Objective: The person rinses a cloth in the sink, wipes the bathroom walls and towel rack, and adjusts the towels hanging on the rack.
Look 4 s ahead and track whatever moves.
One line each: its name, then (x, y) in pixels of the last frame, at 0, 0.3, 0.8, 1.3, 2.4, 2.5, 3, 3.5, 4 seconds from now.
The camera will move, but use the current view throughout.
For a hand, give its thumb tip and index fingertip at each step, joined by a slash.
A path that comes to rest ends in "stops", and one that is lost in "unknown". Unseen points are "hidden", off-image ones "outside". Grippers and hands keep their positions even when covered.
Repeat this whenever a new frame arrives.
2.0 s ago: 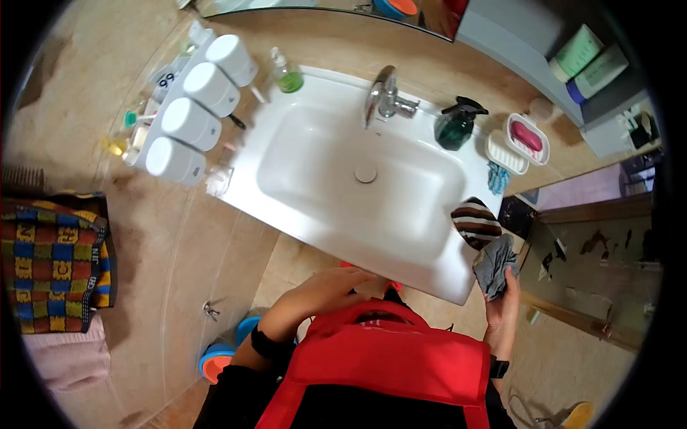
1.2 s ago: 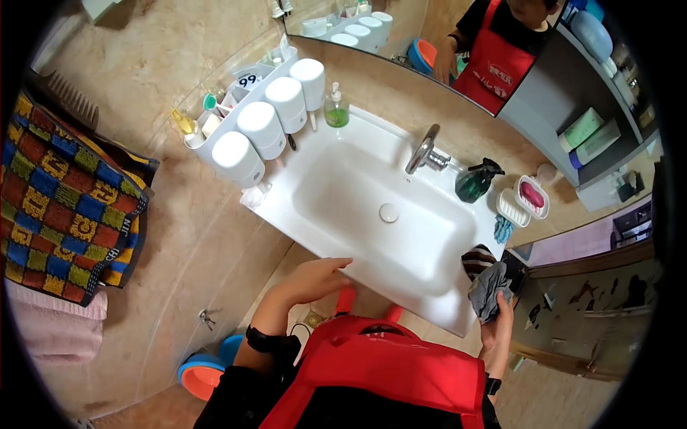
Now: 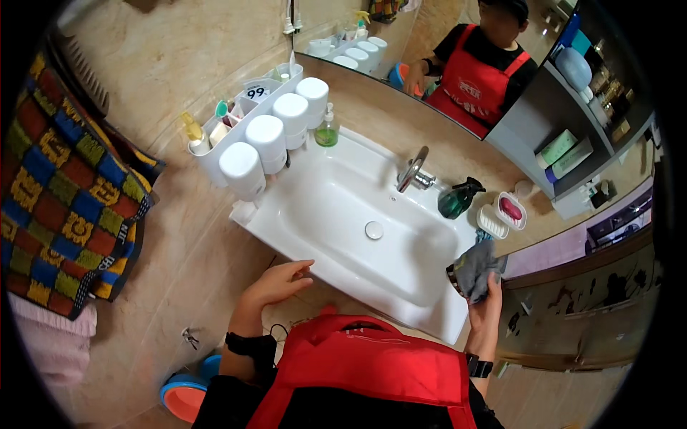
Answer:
gray cloth: (476, 269) (474, 268) (473, 271) (390, 245) (379, 213) (379, 214) (385, 228) (376, 209) (382, 218)
left hand: (308, 281)/(310, 262) (315, 295)/(314, 276) (346, 299)/(353, 283) (385, 225)/(400, 232) (365, 209)/(366, 213) (365, 208)/(370, 214) (377, 210)/(386, 211) (371, 205)/(376, 207) (369, 203)/(381, 204)
right hand: (494, 272)/(485, 260) (495, 268)/(491, 256) (498, 259)/(486, 251) (423, 226)/(423, 211) (389, 194)/(390, 187) (386, 196)/(387, 188) (382, 203)/(386, 204) (387, 227)/(389, 219) (402, 214)/(409, 213)

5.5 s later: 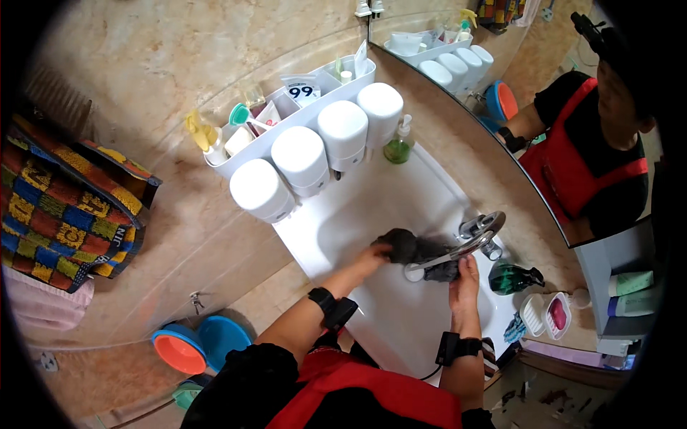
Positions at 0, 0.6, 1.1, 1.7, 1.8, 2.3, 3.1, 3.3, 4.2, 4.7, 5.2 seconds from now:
gray cloth: (416, 252) (417, 254) (402, 253) (420, 257) (428, 258) (419, 262) (410, 261) (421, 273) (432, 253) (433, 268) (420, 305)
left hand: (394, 253)/(391, 253) (435, 270)/(440, 256) (401, 248)/(415, 252) (432, 246)/(439, 257) (439, 257)/(439, 257) (417, 265)/(409, 244) (416, 248)/(425, 249) (419, 254)/(427, 259) (432, 250)/(441, 258) (442, 274)/(442, 275) (420, 323)/(421, 320)
right hand: (460, 259)/(459, 250) (453, 272)/(445, 270) (401, 269)/(405, 260) (433, 272)/(444, 253) (427, 274)/(442, 250) (420, 268)/(423, 252) (401, 270)/(414, 261) (431, 253)/(437, 249) (431, 280)/(435, 263) (469, 272)/(497, 251) (429, 312)/(424, 289)

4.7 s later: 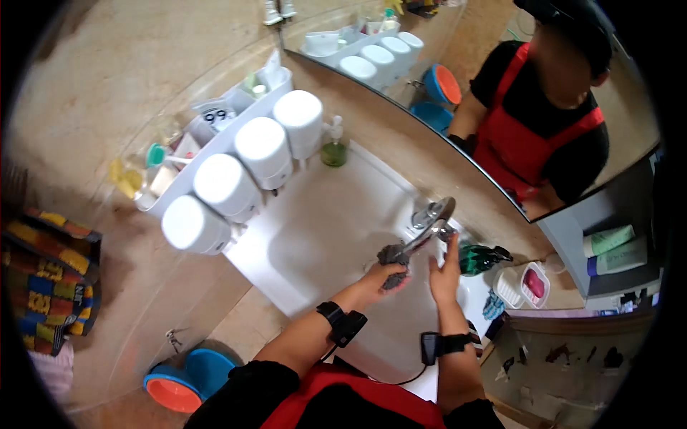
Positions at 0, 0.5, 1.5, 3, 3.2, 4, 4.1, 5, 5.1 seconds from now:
gray cloth: (393, 264) (383, 309) (402, 306) (439, 325) (427, 311) (364, 277) (340, 259) (275, 195) (277, 194)
left hand: (404, 268)/(404, 268) (391, 322)/(391, 319) (399, 322)/(394, 317) (439, 343)/(437, 336) (436, 323)/(431, 315) (371, 288)/(364, 288) (353, 266)/(346, 269) (272, 205)/(256, 194) (277, 206)/(260, 197)
right hand: (431, 260)/(456, 235) (398, 309)/(386, 289) (416, 329)/(413, 303) (439, 287)/(431, 283) (431, 272)/(425, 272) (410, 304)/(414, 296) (409, 313)/(412, 303) (394, 334)/(396, 325) (393, 334)/(394, 325)

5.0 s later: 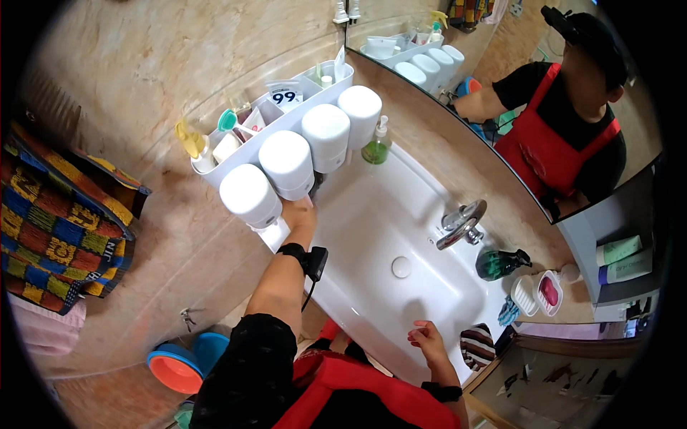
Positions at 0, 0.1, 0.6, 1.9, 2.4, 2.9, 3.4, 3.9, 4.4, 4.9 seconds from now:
white cloth: (268, 230) (268, 230) (258, 225) (443, 292) (439, 300) (452, 301) (406, 272) (408, 261) (416, 264) (416, 261)
left hand: (309, 195)/(295, 183) (314, 197)/(298, 186) (275, 231)/(265, 220) (412, 250)/(424, 245) (424, 249)/(435, 246) (402, 232)/(425, 233) (416, 258)/(428, 258) (406, 245)/(420, 250) (406, 252)/(420, 256) (417, 260)/(428, 261)
right hand: (413, 332)/(415, 324) (411, 331)/(413, 323) (406, 328)/(406, 321) (471, 306)/(473, 303) (466, 307)/(459, 307) (501, 295)/(494, 296) (451, 257)/(455, 247) (424, 260)/(424, 248) (415, 241)/(419, 245) (408, 266)/(412, 263)

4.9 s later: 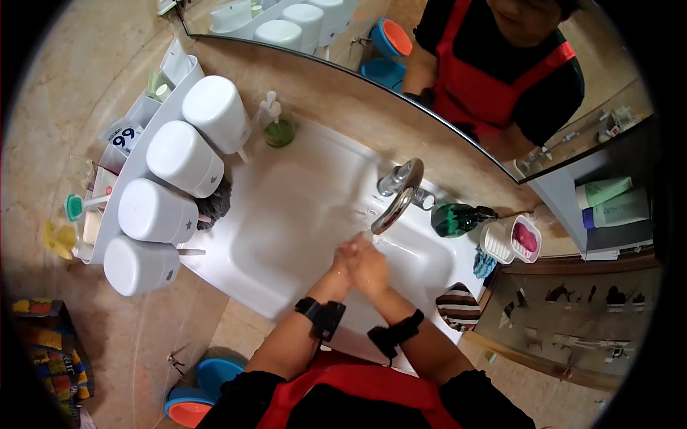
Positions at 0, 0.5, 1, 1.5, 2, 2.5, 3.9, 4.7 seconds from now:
white cloth: (357, 247) (364, 240) (367, 242) (326, 242) (294, 252) (290, 222) (318, 167) (314, 164)
green soap pump bottle: (278, 128) (278, 128) (278, 128) (278, 128) (286, 132) (300, 117) (329, 143) (330, 142)
left hand: (363, 236)/(375, 233) (350, 219)/(360, 220) (355, 219)/(371, 221) (299, 238)/(316, 232) (289, 234)/(297, 233) (275, 205)/(289, 202) (305, 156)/(318, 151) (299, 151)/(315, 145)
right hand: (355, 245)/(359, 239) (382, 233)/(388, 221) (390, 234)/(401, 213) (354, 237)/(354, 229) (293, 137)/(287, 114) (288, 109)/(288, 90) (319, 131)/(321, 131) (323, 126)/(324, 130)

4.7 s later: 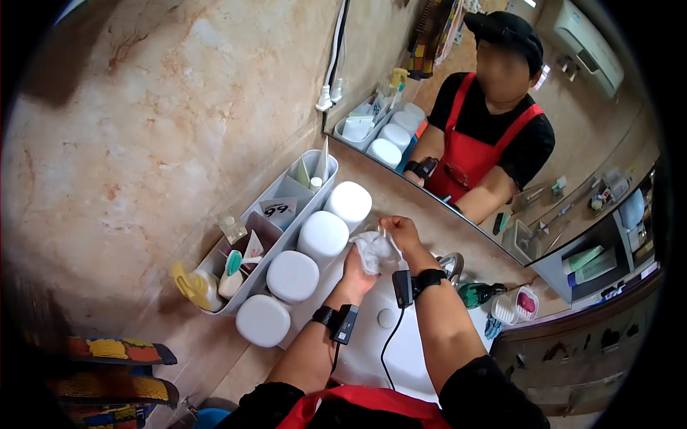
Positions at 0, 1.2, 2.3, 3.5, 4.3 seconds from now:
white cloth: (375, 251) (365, 276) (405, 337) (392, 349) (402, 327)
left hand: (363, 239)/(376, 235) (346, 257)/(370, 257) (402, 332)/(412, 334) (392, 328)/(399, 334) (392, 315)/(396, 322)
right hand: (381, 220)/(379, 222) (377, 260)/(392, 246) (409, 331)/(415, 331) (400, 330)/(401, 332) (408, 326)/(410, 322)

